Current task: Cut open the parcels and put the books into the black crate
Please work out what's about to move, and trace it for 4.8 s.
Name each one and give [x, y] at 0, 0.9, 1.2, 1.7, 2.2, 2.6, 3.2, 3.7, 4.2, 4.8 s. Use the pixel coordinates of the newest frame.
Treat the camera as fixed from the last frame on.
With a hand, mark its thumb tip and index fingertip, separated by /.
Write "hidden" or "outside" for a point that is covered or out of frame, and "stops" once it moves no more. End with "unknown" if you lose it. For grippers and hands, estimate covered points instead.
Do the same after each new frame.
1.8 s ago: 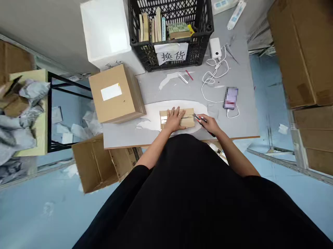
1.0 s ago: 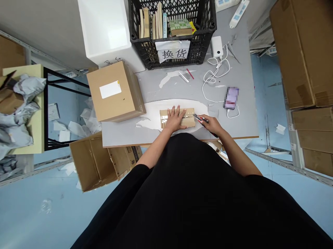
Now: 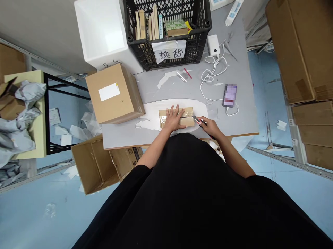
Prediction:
red and black utility knife: [202, 123] [201, 123] [205, 128] [210, 132] [203, 126] [203, 128] [203, 132] [202, 137] stops
right hand: [199, 123]/[196, 119] [199, 124]/[196, 119] [201, 129]/[198, 124] [206, 130]/[204, 125] [203, 126]/[203, 125] [189, 124]/[188, 117] [185, 124]/[187, 118] [191, 133]/[187, 128] [190, 129]/[185, 127] [189, 117]/[189, 105]

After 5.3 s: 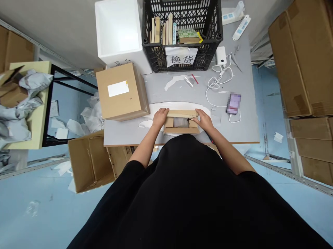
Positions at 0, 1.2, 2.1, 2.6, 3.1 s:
left hand: [166, 114]/[171, 110] [169, 110]/[167, 109] [175, 126]/[165, 112] [162, 119]/[162, 121] [167, 122]/[166, 122]
right hand: [193, 119]/[195, 109] [196, 109]/[193, 110] [187, 125]/[197, 112] [204, 118]/[203, 118] [199, 118]/[196, 117]

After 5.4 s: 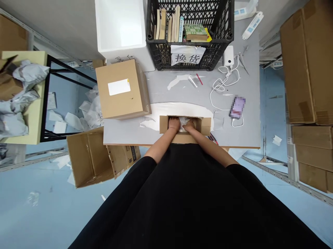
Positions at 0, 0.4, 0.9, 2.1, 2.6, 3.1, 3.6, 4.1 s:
small yellow, pink and green book: hidden hidden [180, 118] [196, 141] [194, 151] [188, 141] [181, 127] [184, 138]
white foam wrapping sheet: [183, 124] [183, 124] [176, 120] [195, 150] [194, 160] [189, 150] [182, 136] [184, 145]
left hand: [178, 124]/[178, 121] [179, 127]/[179, 123] [177, 122]/[175, 117] [198, 147]/[193, 138] [198, 159]/[195, 152] [189, 145]/[186, 141] [183, 130]/[179, 126] [184, 143]/[181, 136]
right hand: [182, 127]/[189, 121] [182, 126]/[190, 120] [181, 120]/[184, 117] [199, 143]/[196, 138] [195, 152]/[195, 150] [191, 141]/[189, 140] [184, 126]/[183, 124] [188, 139]/[187, 138]

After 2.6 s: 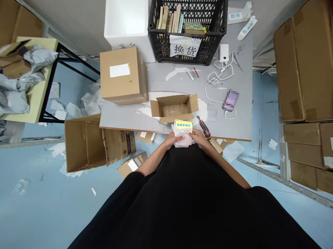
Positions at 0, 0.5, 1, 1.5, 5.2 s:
small cardboard box: [174, 109] [174, 109] [174, 109] [174, 109] [237, 186]
small yellow, pink and green book: [183, 131] [180, 127] [175, 113] [176, 124] [187, 131]
white foam wrapping sheet: [182, 138] [180, 135] [175, 122] [176, 130] [165, 119]
left hand: [186, 137]/[185, 134] [181, 131]/[179, 127] [176, 117]/[173, 114] [176, 129]/[174, 123] [229, 154]/[228, 156]
right hand: [184, 132]/[185, 132] [183, 127]/[182, 126] [178, 113]/[177, 112] [181, 125]/[180, 124] [226, 196]/[222, 192]

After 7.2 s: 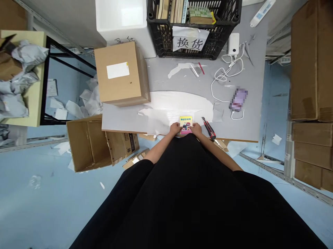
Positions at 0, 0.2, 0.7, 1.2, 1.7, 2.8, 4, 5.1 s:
left hand: [182, 129]/[181, 126] [182, 129]/[180, 127] [183, 128]/[180, 127] [185, 128]/[186, 124] [176, 130]/[175, 129] [178, 127]/[177, 123] [175, 128]/[175, 127] [174, 123]/[175, 120]
right hand: [190, 128]/[191, 126] [190, 128]/[191, 126] [188, 128]/[189, 125] [189, 123]/[190, 123] [186, 128]/[186, 124] [181, 124]/[182, 122] [187, 128]/[187, 123] [187, 123]/[186, 121]

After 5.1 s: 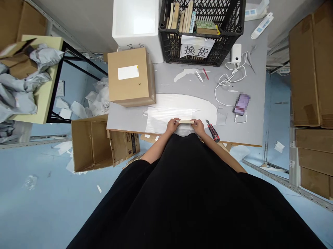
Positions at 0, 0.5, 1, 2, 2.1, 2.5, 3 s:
small yellow, pink and green book: [186, 122] [185, 125] [185, 123] [205, 23] [203, 27] [202, 30] [202, 30]
left hand: [179, 123]/[180, 121] [178, 126]/[180, 125] [178, 127]/[180, 124] [200, 20]/[201, 18] [201, 25]/[200, 22] [190, 47]/[193, 43] [162, 113]/[164, 111]
right hand: [192, 124]/[190, 122] [190, 127]/[191, 125] [192, 126]/[191, 123] [213, 23]/[212, 16] [210, 29]/[209, 21] [207, 43]/[204, 35] [189, 119]/[185, 117]

